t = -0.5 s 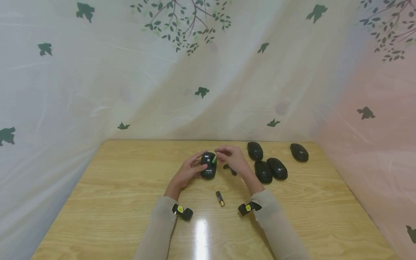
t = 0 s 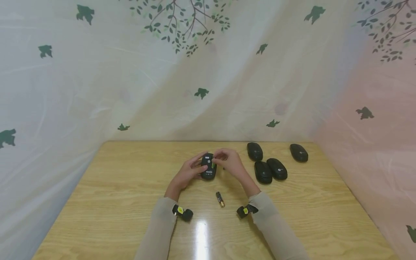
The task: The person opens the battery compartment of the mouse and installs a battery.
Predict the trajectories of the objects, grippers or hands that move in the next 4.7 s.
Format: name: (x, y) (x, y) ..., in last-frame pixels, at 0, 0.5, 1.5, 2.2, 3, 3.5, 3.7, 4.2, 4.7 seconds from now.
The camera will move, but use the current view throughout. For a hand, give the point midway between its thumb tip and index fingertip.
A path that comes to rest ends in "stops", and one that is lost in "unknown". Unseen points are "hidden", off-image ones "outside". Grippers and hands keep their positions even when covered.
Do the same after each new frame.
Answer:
right hand: (213, 157) (214, 155) (213, 158) (214, 159) (228, 159) (232, 165) (232, 167) (232, 169) (229, 171)

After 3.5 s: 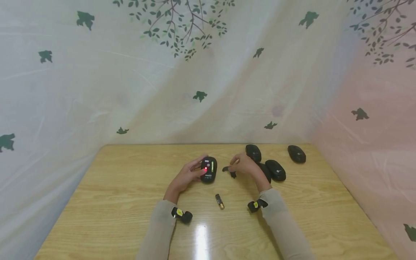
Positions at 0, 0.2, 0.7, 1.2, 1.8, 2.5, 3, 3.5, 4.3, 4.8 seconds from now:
black battery cover: (229, 170) (229, 170) (228, 170) (224, 172) (224, 172) (222, 155) (213, 155) (211, 157) (210, 160) (209, 161)
right hand: (230, 167) (231, 169) (231, 170) (228, 173) (226, 172) (222, 156) (214, 158) (212, 158) (210, 160) (211, 163)

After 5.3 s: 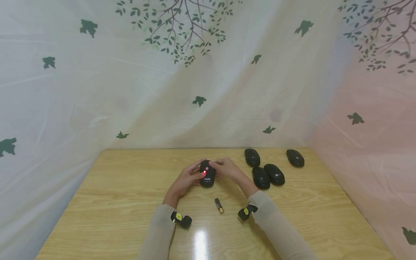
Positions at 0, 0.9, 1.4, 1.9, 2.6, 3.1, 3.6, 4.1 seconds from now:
black wireless mouse: (207, 174) (207, 173) (210, 172) (218, 164) (236, 157) (254, 152) (261, 153) (266, 153)
left hand: (206, 166) (206, 166) (209, 168) (216, 164) (238, 158) (255, 154) (261, 154) (264, 154)
right hand: (210, 164) (211, 167) (215, 169) (222, 165) (239, 157) (255, 152) (263, 154) (267, 154)

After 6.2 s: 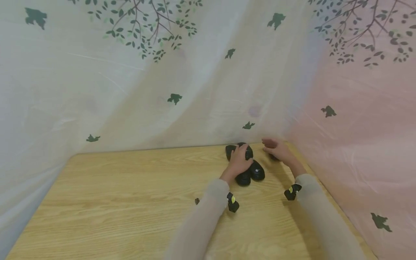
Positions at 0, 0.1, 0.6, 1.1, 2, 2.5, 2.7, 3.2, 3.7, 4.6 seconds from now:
black wireless mouse: (274, 155) (274, 155) (275, 151) (271, 155) (253, 146) (223, 139) (205, 141) (190, 149) (187, 155) (186, 153)
left hand: (251, 151) (252, 151) (261, 157) (262, 162) (251, 149) (224, 144) (211, 143) (194, 145) (190, 143) (188, 142)
right hand: (262, 144) (266, 144) (275, 150) (273, 154) (256, 145) (227, 140) (213, 143) (195, 142) stops

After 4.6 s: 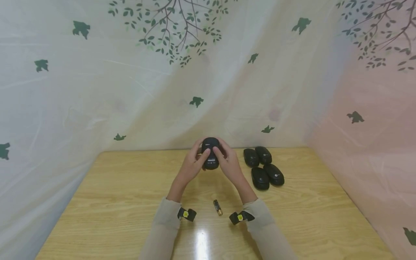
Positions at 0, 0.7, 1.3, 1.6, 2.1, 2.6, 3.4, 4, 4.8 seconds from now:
black wireless mouse: (211, 154) (211, 162) (202, 164) stops
black battery cover: (211, 142) (221, 142) (225, 142) (223, 146) (225, 171) (225, 176) stops
left hand: (209, 143) (210, 153) (199, 156) (201, 158) stops
right hand: (213, 143) (221, 146) (227, 142) (226, 147) (227, 170) (228, 176) (224, 177) (217, 207) (215, 206)

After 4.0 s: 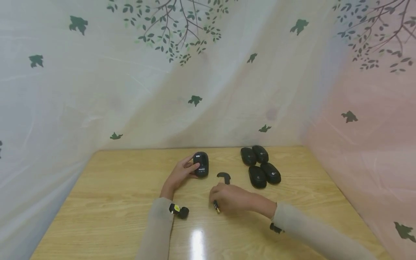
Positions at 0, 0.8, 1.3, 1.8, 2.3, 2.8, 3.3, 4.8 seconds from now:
black and gold battery: (216, 207) (215, 200) (211, 180) (212, 160) (209, 161) (208, 164) (208, 165) (209, 168)
right hand: (216, 206) (214, 205) (212, 182) (210, 157) (209, 155) (209, 157) (207, 161) (209, 162)

